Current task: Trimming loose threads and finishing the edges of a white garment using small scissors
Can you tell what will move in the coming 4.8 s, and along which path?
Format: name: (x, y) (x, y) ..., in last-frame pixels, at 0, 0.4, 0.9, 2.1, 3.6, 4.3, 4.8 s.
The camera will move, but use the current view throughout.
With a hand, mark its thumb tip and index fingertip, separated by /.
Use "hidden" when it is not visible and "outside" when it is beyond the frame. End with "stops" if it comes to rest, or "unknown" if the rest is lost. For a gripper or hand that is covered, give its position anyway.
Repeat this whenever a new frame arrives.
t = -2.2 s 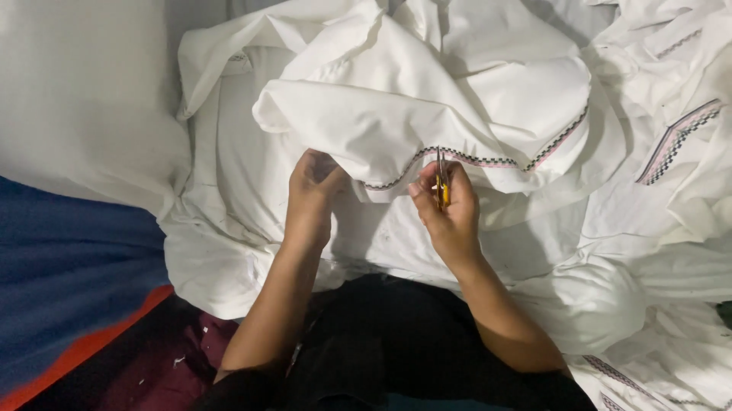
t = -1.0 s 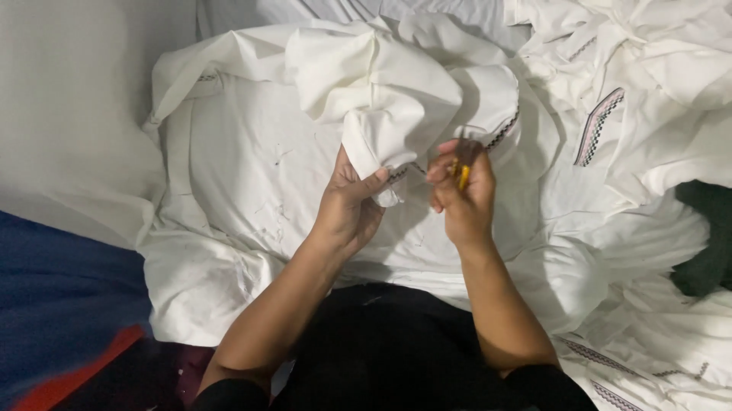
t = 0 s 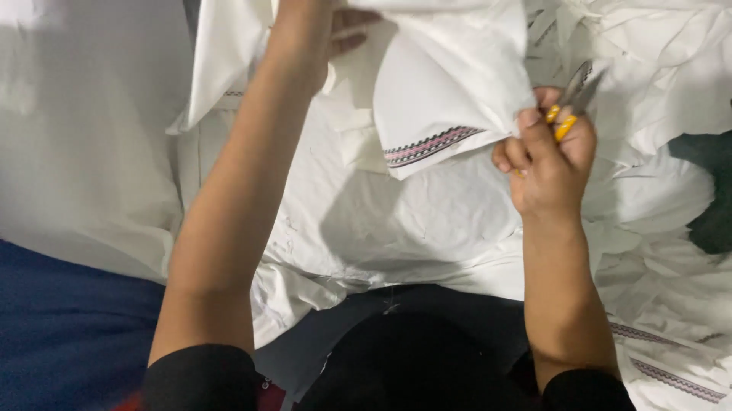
white garment with pink and black patterned trim: (412, 69) (402, 63) (383, 71) (366, 49) (368, 38) stops
small yellow-handled scissors: (568, 111) (555, 95) (512, 82) (453, 101) (437, 130) (429, 130) (429, 125)
left hand: outside outside (286, 47)/(285, 40) (400, 81)/(398, 84) (400, 87)/(403, 98) (412, 99)/(414, 107) (413, 99)/(416, 108)
right hand: (521, 113)/(530, 111) (524, 90)/(515, 84) (486, 80)/(491, 95) (434, 103)/(433, 115) (449, 130)/(430, 149) (436, 125)/(425, 143) (438, 124)/(429, 144)

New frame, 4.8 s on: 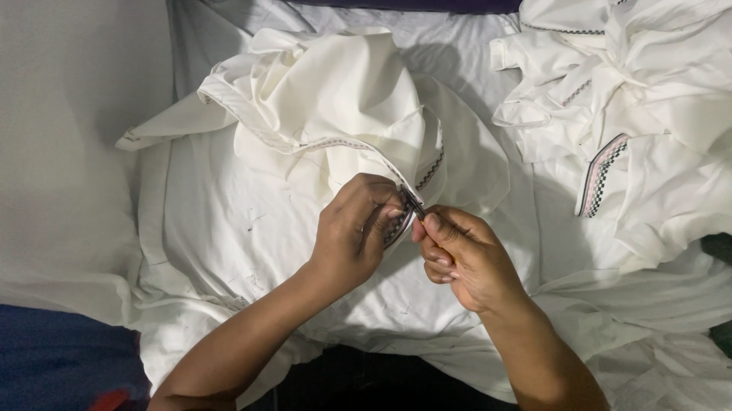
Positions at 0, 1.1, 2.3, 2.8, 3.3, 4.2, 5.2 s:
small yellow-handled scissors: (420, 213) (452, 214) (427, 218) (418, 214) (416, 212) (415, 211) (447, 206)
left hand: (396, 203)/(400, 210) (393, 207)/(394, 188) (375, 178)/(380, 182) (384, 186)/(387, 192) (385, 189)/(388, 195) (385, 190)/(386, 195) (400, 212)/(404, 205)
right hand: (430, 215)/(417, 235) (423, 210)/(429, 209) (419, 225)/(426, 207) (411, 221)/(419, 206) (409, 224)/(423, 205) (410, 224)/(426, 203) (429, 219)/(426, 206)

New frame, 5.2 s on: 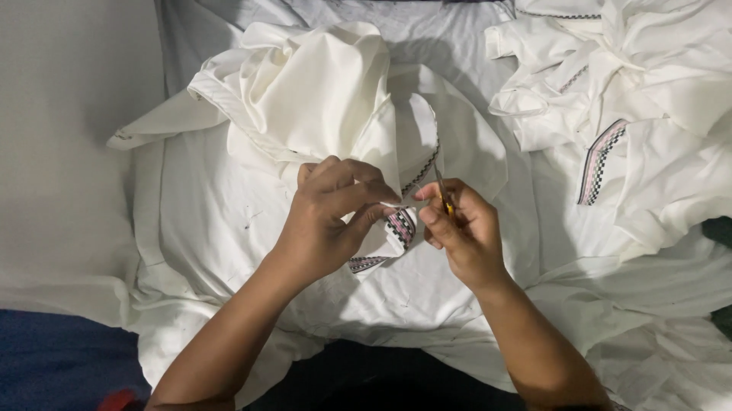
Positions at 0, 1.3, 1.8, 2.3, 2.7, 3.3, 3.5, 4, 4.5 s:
small yellow-handled scissors: (444, 196) (430, 213) (407, 229) (399, 226) (392, 222) (391, 221) (390, 222) (443, 190) (432, 223)
left hand: (396, 204)/(399, 197) (391, 214)/(395, 217) (369, 191)/(373, 197) (370, 187)/(375, 191) (371, 187)/(378, 189) (376, 188)/(383, 189) (376, 186)/(383, 189) (417, 337)/(401, 329) (418, 250)/(373, 209)
right hand: (426, 211)/(422, 198) (419, 215)/(413, 207) (399, 236)/(393, 225) (399, 232)/(393, 224) (393, 233)/(390, 214) (396, 229)/(393, 211) (398, 229)/(393, 213) (453, 181)/(425, 193) (408, 220)/(412, 224)

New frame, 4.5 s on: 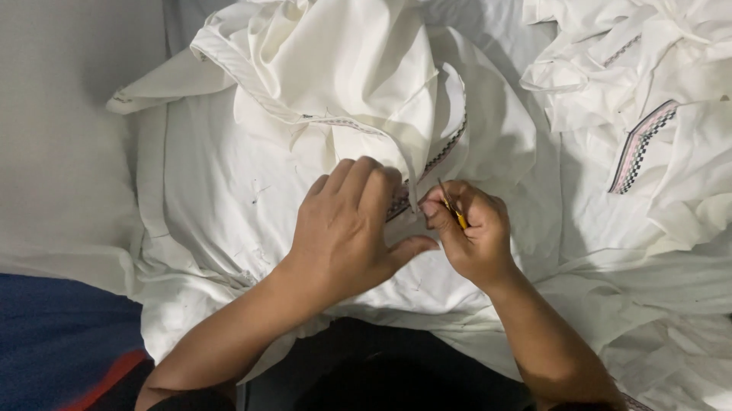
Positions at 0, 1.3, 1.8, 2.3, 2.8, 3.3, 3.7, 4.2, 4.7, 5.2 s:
small yellow-handled scissors: (454, 209) (431, 222) (436, 199) (469, 180) (479, 180) (488, 191) (448, 213) (453, 208) (458, 198) (413, 192)
left hand: (440, 239)/(392, 192) (410, 193)/(406, 155) (361, 140)/(343, 139) (324, 117)/(312, 136) (332, 120)/(313, 154) (391, 165)/(398, 189) (414, 180)/(414, 208) (405, 173)/(410, 184) (399, 182)/(419, 149) (379, 165)/(389, 131)
right hand: (428, 205)/(431, 209) (409, 219)/(409, 216) (417, 198)/(414, 206) (437, 191)/(439, 185) (450, 183)/(449, 178) (460, 165)/(469, 162) (426, 188)/(428, 188) (430, 188)/(436, 182) (443, 181)/(441, 184) (419, 203)/(416, 197)

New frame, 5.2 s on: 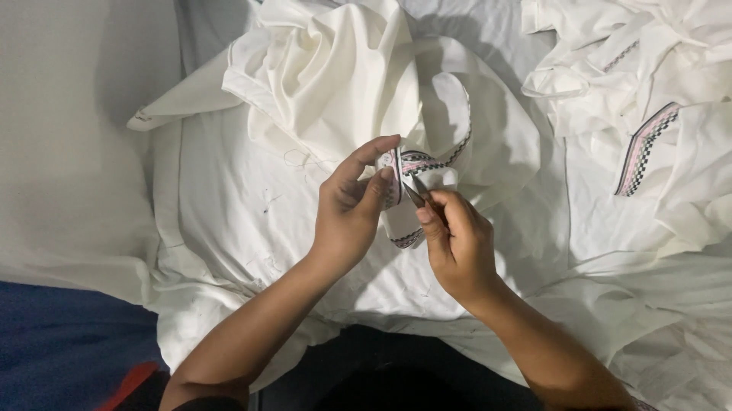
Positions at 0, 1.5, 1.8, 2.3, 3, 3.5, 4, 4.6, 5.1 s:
small yellow-handled scissors: (421, 199) (420, 193) (421, 193) (418, 192) (426, 193) (471, 203) (469, 199) (451, 199) (419, 196)
left hand: (387, 173)/(397, 140) (400, 184)/(400, 155) (400, 185)/(400, 156) (392, 178)/(392, 155) (393, 178)/(393, 164) (417, 197)/(417, 187) (413, 185)/(412, 175) (398, 173)/(395, 156) (398, 173)/(394, 156)
right hand: (427, 209)/(424, 203) (419, 203)/(423, 196) (419, 200)/(422, 199) (428, 200)/(416, 213) (437, 196)/(416, 214) (435, 193)/(450, 175) (447, 191)/(444, 200) (456, 205)/(431, 200) (421, 208)/(418, 201)

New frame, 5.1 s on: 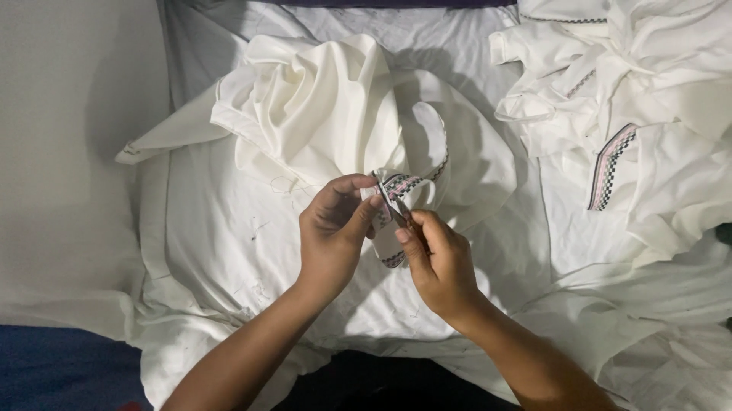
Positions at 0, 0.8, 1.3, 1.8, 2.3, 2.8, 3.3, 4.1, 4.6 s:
small yellow-handled scissors: (401, 219) (403, 213) (404, 212) (413, 214) (421, 225) (403, 227) (403, 221) (406, 215) (412, 219)
left hand: (380, 198)/(375, 182) (387, 206)/(382, 188) (385, 203)/(384, 189) (388, 203)/(383, 181) (391, 201)/(376, 180) (384, 201)/(366, 174) (387, 201)/(364, 179) (393, 212)/(377, 192) (390, 206)/(368, 181)
right hand: (404, 230)/(401, 224) (400, 223)/(402, 213) (408, 230)/(403, 221) (417, 225)/(405, 213) (418, 237)/(408, 219) (398, 237)/(403, 217) (401, 233)/(405, 214) (403, 229)/(411, 210) (412, 231)/(411, 219)

